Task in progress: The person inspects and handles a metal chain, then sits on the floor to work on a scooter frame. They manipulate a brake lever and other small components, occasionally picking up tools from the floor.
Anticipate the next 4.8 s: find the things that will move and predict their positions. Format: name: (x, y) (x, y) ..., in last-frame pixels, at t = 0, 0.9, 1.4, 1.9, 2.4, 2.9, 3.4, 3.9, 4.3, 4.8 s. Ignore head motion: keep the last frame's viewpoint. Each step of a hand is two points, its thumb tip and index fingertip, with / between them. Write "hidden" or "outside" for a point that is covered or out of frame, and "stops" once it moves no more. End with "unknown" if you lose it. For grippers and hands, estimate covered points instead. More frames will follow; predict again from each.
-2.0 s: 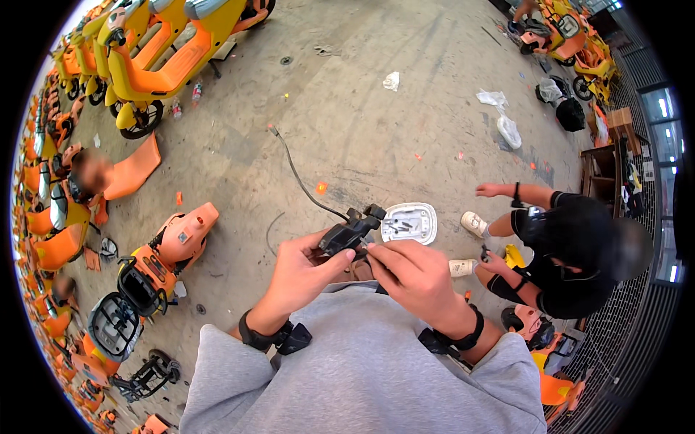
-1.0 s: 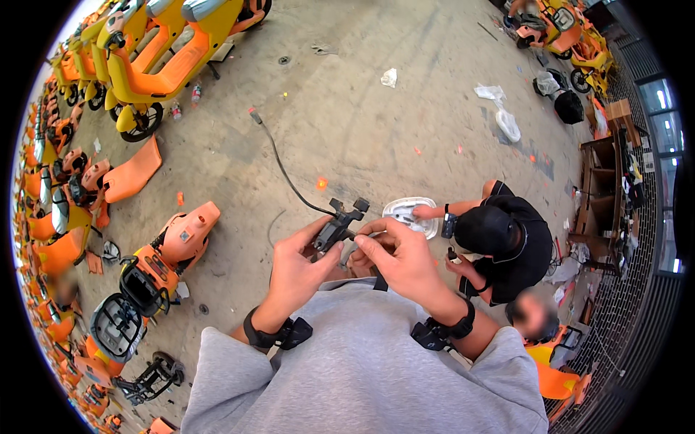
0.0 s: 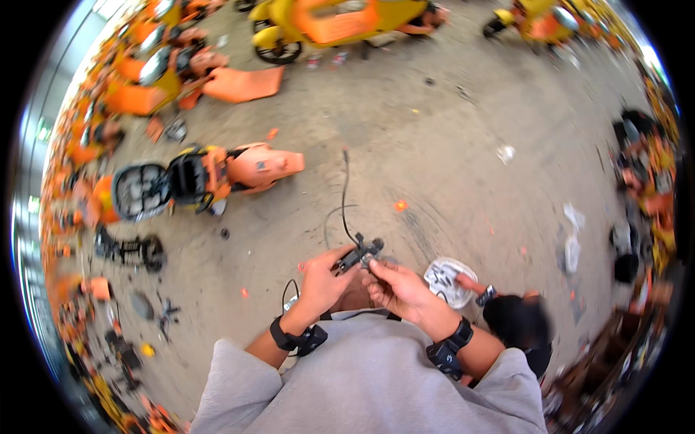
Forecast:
black brake lever with cable: (356, 255) (244, 334) (181, 299) (188, 356) (160, 336) (142, 313) (135, 300) (135, 300) (135, 302) (128, 287)
grey scooter seat with silver cover: (139, 191) (139, 191) (139, 191) (139, 191) (137, 193) (144, 194) (192, 184) (210, 182) (199, 183) (194, 183)
left hand: (355, 268)/(350, 250) (247, 337)/(240, 327) (183, 304)/(182, 299) (189, 355)/(189, 355) (160, 336)/(161, 336) (142, 314)/(142, 313) (136, 302)/(136, 301) (136, 302)/(136, 301) (135, 303)/(136, 302) (129, 289)/(129, 287)
right hand: (374, 263)/(365, 269) (252, 328)/(256, 337) (181, 290)/(184, 297) (152, 254)/(156, 258) (124, 217)/(133, 218) (129, 211)/(142, 208) (200, 190)/(199, 195) (219, 185)/(231, 192) (200, 188)/(223, 188) (195, 186)/(221, 180)

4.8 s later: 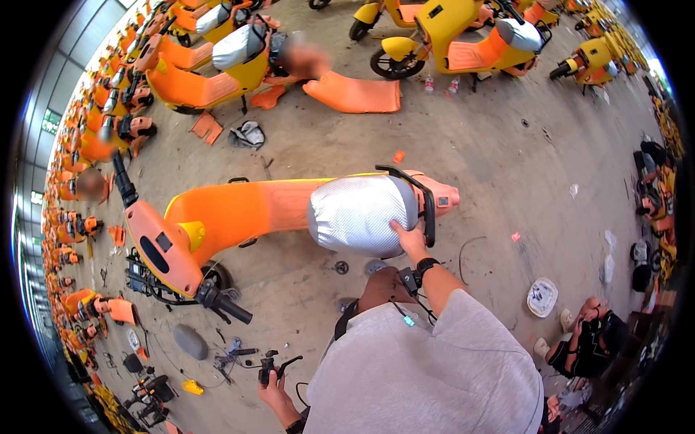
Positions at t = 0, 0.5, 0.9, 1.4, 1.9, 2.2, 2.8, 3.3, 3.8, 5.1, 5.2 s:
black brake lever with cable: (267, 369) (280, 366) (289, 371) (322, 399) (367, 413) (370, 419) (356, 422) (270, 423) (242, 405) (120, 332) (120, 318)
grey scooter seat with silver cover: (363, 216) (365, 216) (367, 215) (346, 221) stops
left hand: (273, 372)/(268, 368) (285, 371)/(280, 367) (294, 373)/(290, 371) (328, 400)/(323, 400) (368, 412)/(365, 413) (372, 417)/(371, 418) (356, 421)/(356, 421) (271, 422)/(271, 423) (243, 404)/(243, 404) (120, 333)/(122, 332) (120, 319)/(121, 318)
right hand: (394, 225)/(420, 218) (394, 223)/(420, 217) (396, 222)/(421, 218) (326, 254)/(328, 248) outside outside outside (179, 335)/(180, 332) (185, 303)/(190, 294) (146, 301)/(148, 299) (146, 303)/(149, 301)

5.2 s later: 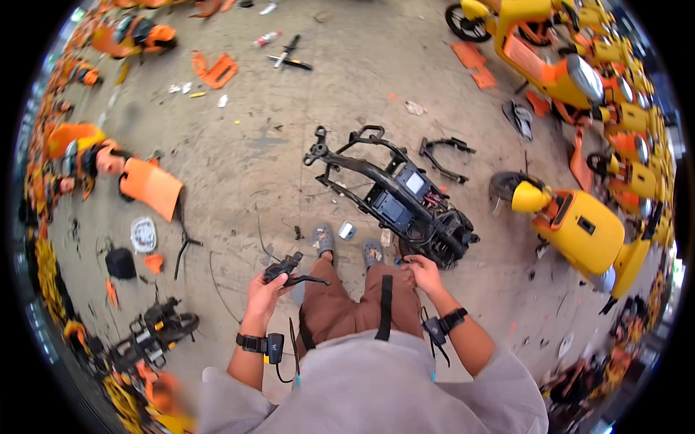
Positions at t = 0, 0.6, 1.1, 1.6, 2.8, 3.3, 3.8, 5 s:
black brake lever with cable: (282, 269) (309, 232) (318, 246) (323, 289) (344, 251) (345, 263) (345, 272) (346, 274)
small metal bolt: hidden hidden hidden hidden hidden hidden (359, 293) (350, 282)
left hand: (284, 274)/(284, 268) (301, 233)/(299, 220) (315, 250)/(320, 240) (318, 290)/(327, 283) (342, 253)/(345, 248) (344, 267)/(345, 262) (347, 278)/(351, 269) (337, 279)/(348, 269)
right hand: (413, 263)/(407, 256) (410, 231)/(407, 224) (411, 281)/(408, 275) (364, 323)/(361, 316) (365, 278)/(366, 269) (364, 295)/(365, 288) (356, 300)/(360, 293) (350, 286)/(353, 284)

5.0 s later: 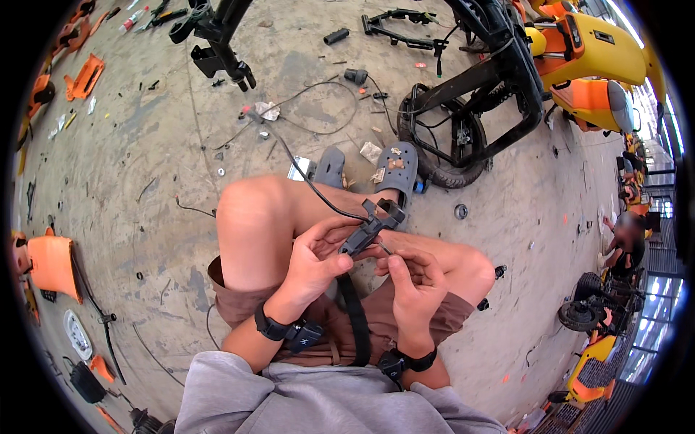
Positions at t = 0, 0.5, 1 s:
left hand: (351, 258)/(362, 217) (364, 234)/(362, 210) (363, 237)/(359, 214)

